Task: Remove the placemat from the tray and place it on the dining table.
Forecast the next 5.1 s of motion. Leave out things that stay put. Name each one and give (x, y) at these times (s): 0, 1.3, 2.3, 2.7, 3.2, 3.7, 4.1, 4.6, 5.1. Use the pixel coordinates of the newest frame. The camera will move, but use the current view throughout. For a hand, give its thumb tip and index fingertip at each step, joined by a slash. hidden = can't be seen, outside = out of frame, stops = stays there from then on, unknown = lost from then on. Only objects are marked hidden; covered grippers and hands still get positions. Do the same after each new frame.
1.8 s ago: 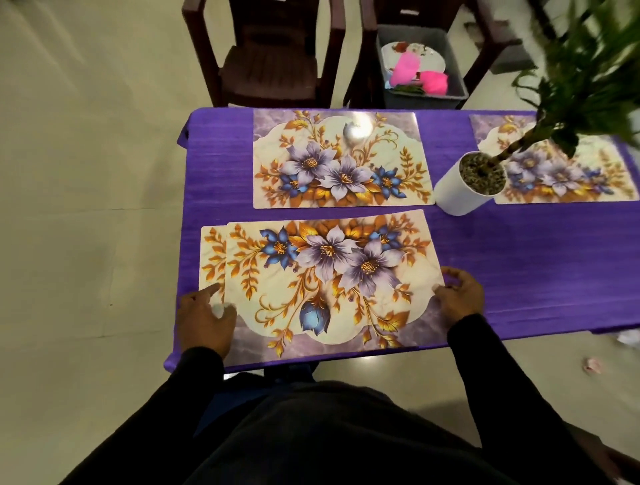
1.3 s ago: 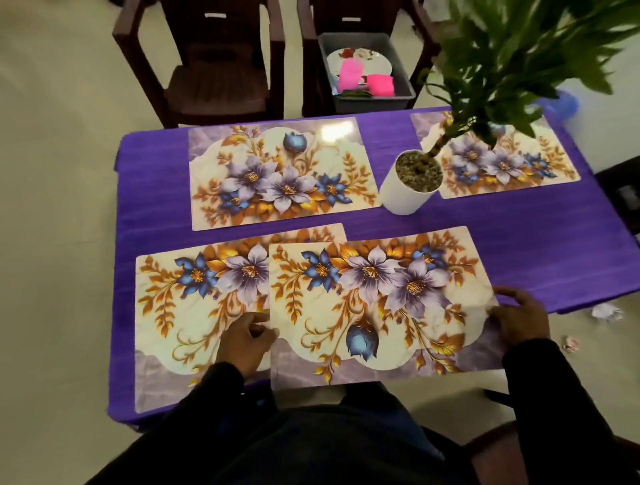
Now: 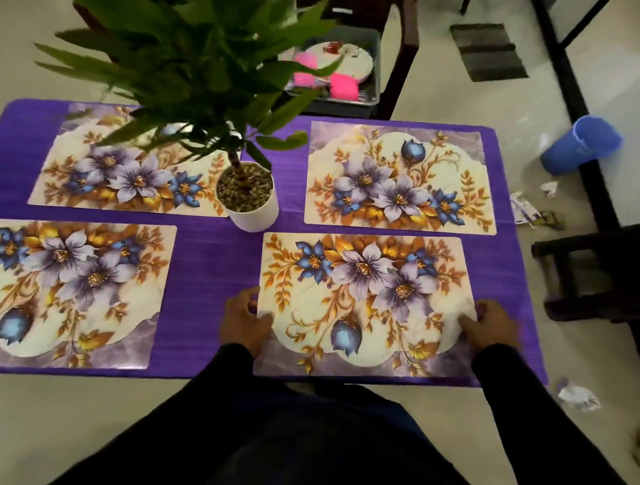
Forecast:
left hand: (273, 312)/(261, 295) (270, 308)/(257, 292) (266, 308)/(254, 289) (265, 308)/(254, 289) (266, 310)/(255, 290) (300, 304)/(276, 284) (353, 313)/(342, 285) (469, 323)/(455, 300) (525, 312)/(503, 292)
right hand: (459, 321)/(471, 315) (433, 324)/(456, 303) (430, 331)/(450, 295) (429, 331)/(451, 294) (428, 331)/(450, 292) (427, 311)/(453, 284) (437, 332)/(456, 304) (535, 320)/(546, 292) (571, 289)/(561, 259)

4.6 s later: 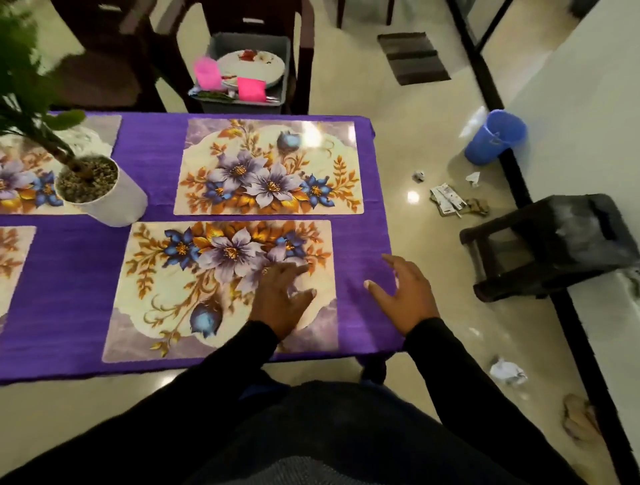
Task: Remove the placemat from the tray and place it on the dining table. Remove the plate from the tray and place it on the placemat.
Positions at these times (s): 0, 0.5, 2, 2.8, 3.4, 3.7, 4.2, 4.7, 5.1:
left hand: (312, 293)/(305, 273) (363, 278)/(346, 261) (396, 55)/(378, 50) outside (272, 36)/(271, 46) (267, 73)/(270, 70) (263, 92)/(270, 105) (264, 87)/(267, 95) (264, 76)/(264, 80)
right hand: (366, 282)/(383, 258) (394, 250)/(392, 224) (417, 33)/(403, 30) outside (261, 6)/(258, 11) (234, 43)/(229, 44) (229, 64)/(225, 65) (227, 56)/(219, 53) (223, 37)/(220, 37)

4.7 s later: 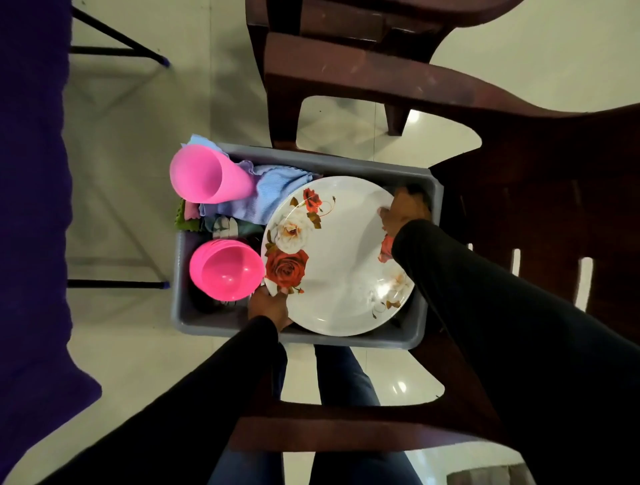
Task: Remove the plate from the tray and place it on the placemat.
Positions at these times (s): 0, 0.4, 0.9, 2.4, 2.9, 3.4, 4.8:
white plate with rose pattern: (339, 256) (350, 258) (353, 262) outside outside outside outside
left hand: (290, 284)/(284, 287) (293, 292)/(293, 288) (294, 285)/(292, 286) outside outside outside outside
right hand: (381, 207)/(402, 188) (408, 204)/(420, 194) (423, 219)/(431, 202) (172, 363)/(208, 332) outside outside outside

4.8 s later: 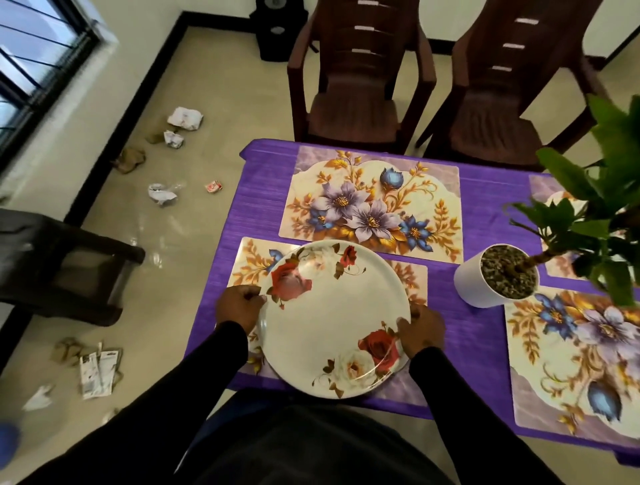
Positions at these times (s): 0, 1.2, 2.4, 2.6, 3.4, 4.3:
white plate with rose pattern: (335, 318) (335, 319) (321, 312) (320, 312) (320, 313) (330, 319)
right hand: (399, 318)/(402, 312) (398, 316)/(400, 319) (391, 319)/(391, 317) (390, 318)/(393, 319) (383, 319)/(393, 325) (409, 329)/(413, 330)

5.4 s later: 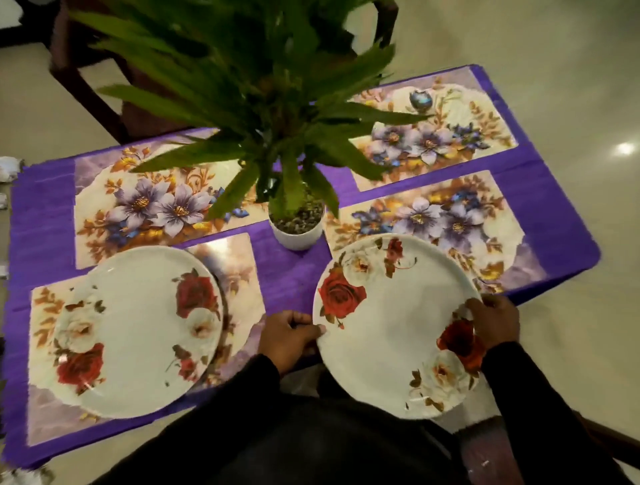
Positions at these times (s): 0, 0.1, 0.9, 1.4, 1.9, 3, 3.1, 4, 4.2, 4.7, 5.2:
white plate with rose pattern: (399, 326) (414, 313) (440, 244) (443, 241) (436, 243) (434, 240) (434, 244) (452, 248) (454, 243) (500, 230) (576, 204)
left hand: (323, 332)/(318, 331) (336, 321)/(334, 321) (378, 274)/(370, 258) (391, 256)/(375, 260) (381, 262)/(365, 261) (377, 261)/(359, 263) (374, 263)/(357, 263) (386, 250)/(367, 254) (385, 248)/(366, 246) (437, 229)/(420, 233) (538, 230)/(541, 229)
right hand: (467, 299)/(465, 301) (480, 289)/(479, 285) (495, 227)/(494, 224) (493, 225)/(498, 225) (489, 226)/(494, 225) (494, 215)/(497, 208) (493, 217)/(497, 211) (517, 212)/(518, 201) (515, 218)/(520, 198) (560, 198)/(561, 190) (606, 161)/(594, 146)

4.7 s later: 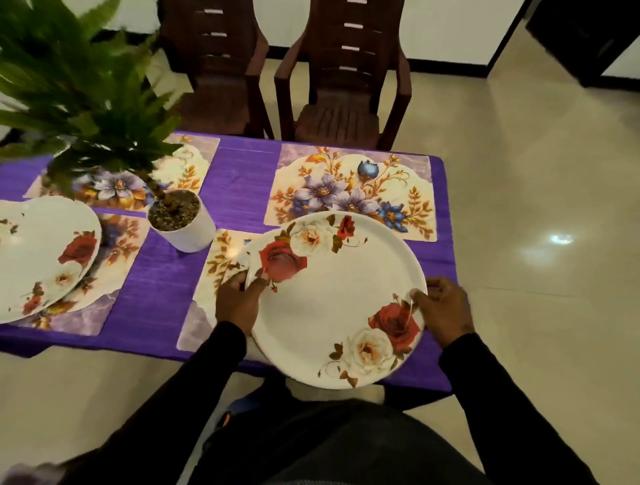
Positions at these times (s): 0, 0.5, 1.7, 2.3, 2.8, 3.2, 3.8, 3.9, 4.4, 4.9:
white plate with rose pattern: (335, 299) (423, 306) (496, 213) (423, 162) (382, 164) (363, 180) (356, 185) stops
left hand: (267, 272)/(262, 271) (360, 312)/(360, 312) (478, 264)/(465, 259) (418, 212)/(406, 213) (431, 193)/(418, 196) (417, 188)/(411, 203) (402, 181)/(410, 188) (400, 177)/(409, 184) (403, 178)/(413, 186) (406, 184)/(415, 191)
right hand: (412, 294)/(417, 288) (486, 279)/(481, 261) (510, 164)/(493, 157) (432, 114)/(414, 111) (347, 133)/(333, 138) (313, 161)/(305, 167) (306, 178)/(299, 179) (306, 177)/(300, 176) (303, 177)/(297, 183) (301, 179)/(297, 188)

